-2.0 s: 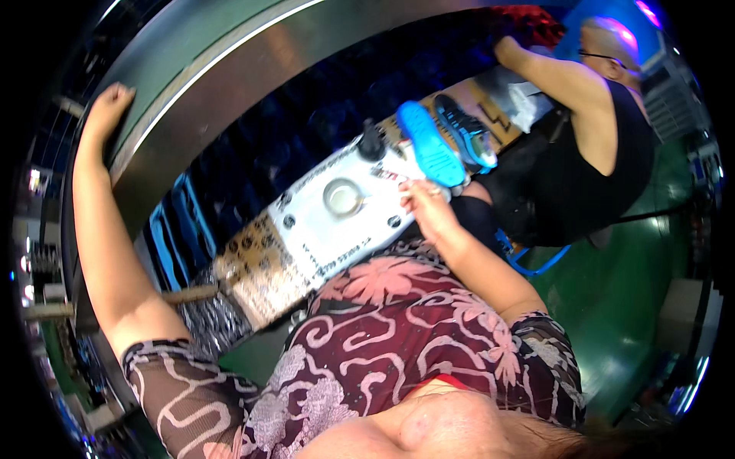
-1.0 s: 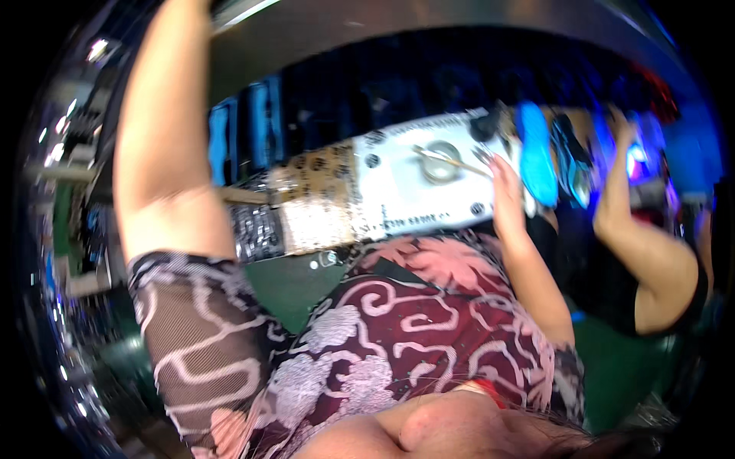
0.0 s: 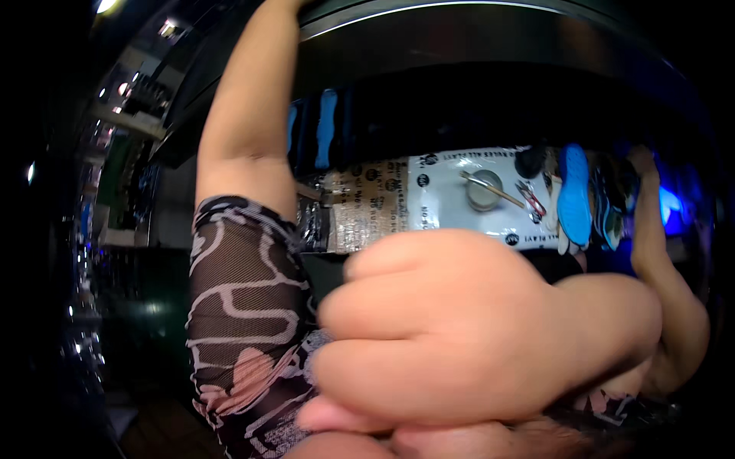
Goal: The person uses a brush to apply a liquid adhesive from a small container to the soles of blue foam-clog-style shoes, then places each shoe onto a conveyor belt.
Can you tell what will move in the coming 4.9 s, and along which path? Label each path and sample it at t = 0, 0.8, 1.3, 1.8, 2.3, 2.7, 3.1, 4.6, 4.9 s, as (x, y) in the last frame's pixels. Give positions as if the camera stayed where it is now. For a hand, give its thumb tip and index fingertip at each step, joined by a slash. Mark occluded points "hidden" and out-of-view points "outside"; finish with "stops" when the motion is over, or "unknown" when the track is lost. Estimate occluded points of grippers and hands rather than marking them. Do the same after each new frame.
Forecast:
right hand: (346, 402)/(368, 370) (649, 440)/outside outside (615, 456)/outside outside (627, 431)/(593, 424) outside/(608, 455) (422, 408)/(436, 386) (421, 374)/(436, 358)

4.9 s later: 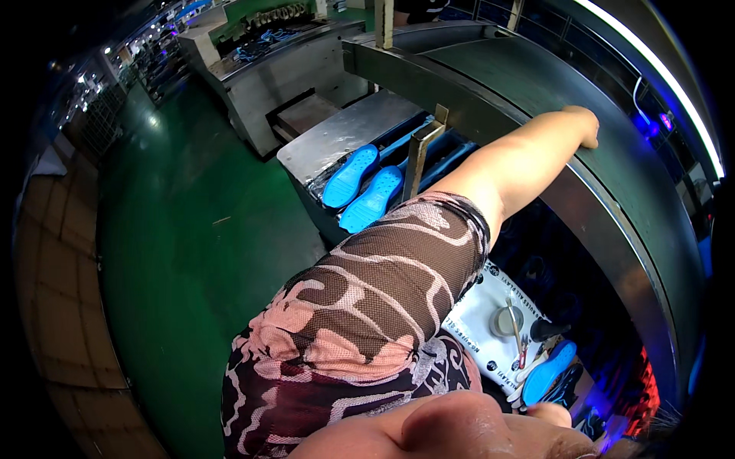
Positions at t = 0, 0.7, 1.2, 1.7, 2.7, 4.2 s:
wooden-handled glue brush: (514, 325) (514, 325) (514, 325) (514, 325) (521, 346) (512, 352)
stack of blue foam soles: (372, 199) (372, 199) (372, 199) (372, 199) (372, 199) (383, 214)
left hand: (591, 143)/(589, 139) (591, 145)/(590, 141) (578, 137)/(574, 135) (597, 146)/(586, 139) (588, 155)/(586, 156) (345, 222)/(338, 225)
right hand: (494, 408)/(502, 403) (482, 381)/(477, 379) (485, 378)/(482, 371) (505, 351)/(503, 344) (532, 363)/(528, 351) (523, 363)/(517, 356)

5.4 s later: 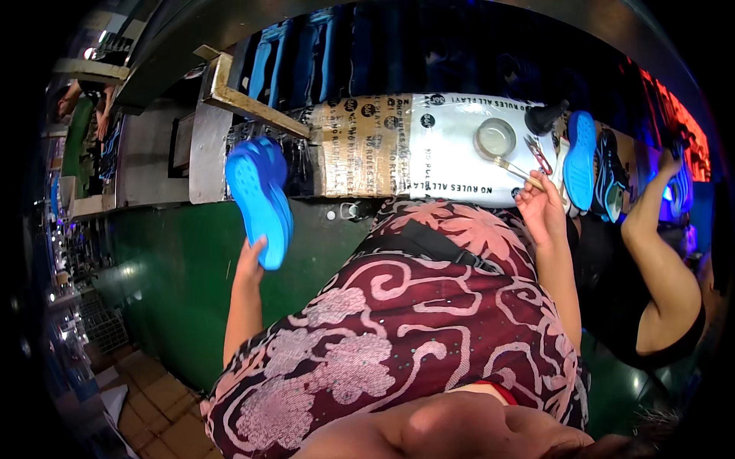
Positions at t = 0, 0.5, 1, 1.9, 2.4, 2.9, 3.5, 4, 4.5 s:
wooden-handled glue brush: (523, 176) (548, 178) (549, 162) (537, 146) (552, 157) (547, 194) (541, 196) stops
stack of blue foam soles: (258, 204) (325, 146) (388, 143) (389, 145) (398, 101) (452, 70) (447, 75) (442, 81) (434, 82)
left hand: (265, 237)/(264, 224) (306, 180)/(306, 175) (361, 174)/(367, 178) (360, 177)/(356, 170) (421, 163)/(412, 139) (471, 148)/(459, 116) (464, 155)/(459, 121) (464, 159)/(461, 130) (463, 157)/(456, 124)
right hand: (544, 176)/(531, 174) (561, 176)/(547, 173) (549, 152)/(536, 154) (525, 136)/(521, 140) (560, 146)/(543, 146) (539, 182)/(533, 183) (527, 184)/(528, 187) (523, 185)/(525, 186) (521, 181)/(524, 184)

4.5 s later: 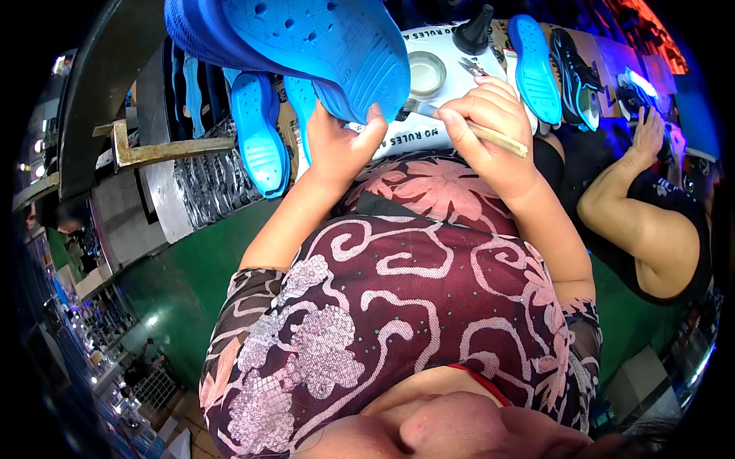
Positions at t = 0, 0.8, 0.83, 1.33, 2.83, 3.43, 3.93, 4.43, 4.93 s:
wooden-handled glue brush: (469, 126) (465, 136) (466, 136) (473, 139) (473, 112) (483, 116) (488, 109) (450, 129) (458, 128)
stack of blue foam soles: (304, 46) (259, 69) (256, 71) (256, 87) hidden hidden hidden hidden hidden
stack of blue foam soles: (258, 135) (258, 135) (258, 135) (258, 135) (229, 144) (245, 137) (252, 84) (290, 40) (290, 47)
left hand: (377, 109)/(354, 78) (375, 106)/(359, 78) (375, 105)/(358, 77) (378, 106)/(370, 77) (230, 183)/(213, 173) (235, 178)/(231, 178) (307, 136)/(293, 118) (350, 115)/(331, 85) (348, 125)/(335, 97)
right hand: (445, 115)/(453, 117) (439, 126)/(447, 126) (442, 127)/(449, 126) (453, 126)/(461, 127) (472, 96)/(455, 106) (487, 94)/(472, 111) (496, 85)/(471, 101) (437, 114)/(437, 125) (442, 113)/(440, 121)

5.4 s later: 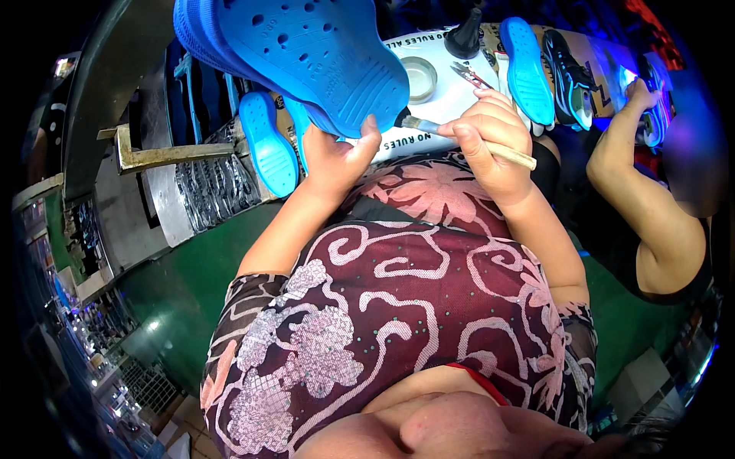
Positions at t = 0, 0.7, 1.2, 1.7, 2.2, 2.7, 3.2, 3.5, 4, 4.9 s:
wooden-handled glue brush: (469, 140) (467, 147) (519, 134) (520, 143) (490, 123) (491, 126) (490, 123) (494, 121) (454, 130) (435, 120)
stack of blue foam soles: (304, 55) (285, 67) (334, 9) hidden hidden hidden hidden hidden hidden hidden
stack of blue foam soles: (297, 117) (297, 117) (297, 117) (297, 117) (297, 117) (283, 130) (277, 98) (229, 103) (277, 36) (301, 52)
left hand: (373, 121)/(364, 102) (370, 117)/(361, 98) (350, 120)/(348, 44) unknown
right hand: (448, 132)/(454, 135) (449, 132)/(455, 139) (525, 114)/(506, 127) (530, 126)/(507, 134) (494, 102)/(472, 115) (501, 102)/(479, 117) (499, 100)/(479, 114) (500, 95)/(480, 110) (438, 114)/(439, 123) (404, 107)/(420, 115)

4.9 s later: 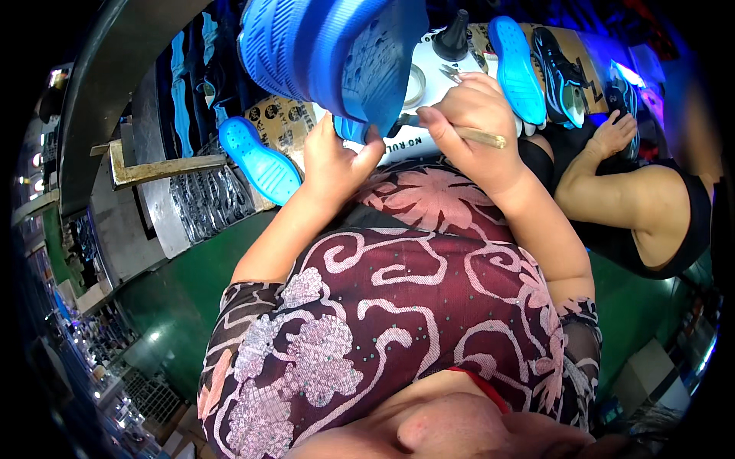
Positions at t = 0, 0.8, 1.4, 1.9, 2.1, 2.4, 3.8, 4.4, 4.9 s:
wooden-handled glue brush: (452, 130) (453, 152) (459, 141) (457, 139) (470, 136) (458, 138) (513, 146) (442, 110) (438, 132)
stack of blue foam soles: (333, 60) (301, 62) (294, 80) (310, 86) (310, 88) (315, 86) hidden hidden hidden
left hand: (374, 134)/(363, 108) (370, 122)/(361, 102) (372, 121)/(369, 103) (376, 123)/(372, 101) (374, 124)/(372, 103) (381, 127)/(379, 107) unknown
right hand: (423, 117)/(437, 124) (429, 144)/(441, 145) (440, 133)/(442, 140) (438, 126)/(442, 132) (452, 119)/(456, 126) (440, 127)/(446, 131) (520, 129)/(498, 136) (455, 100)/(423, 114) (446, 113)/(418, 121)

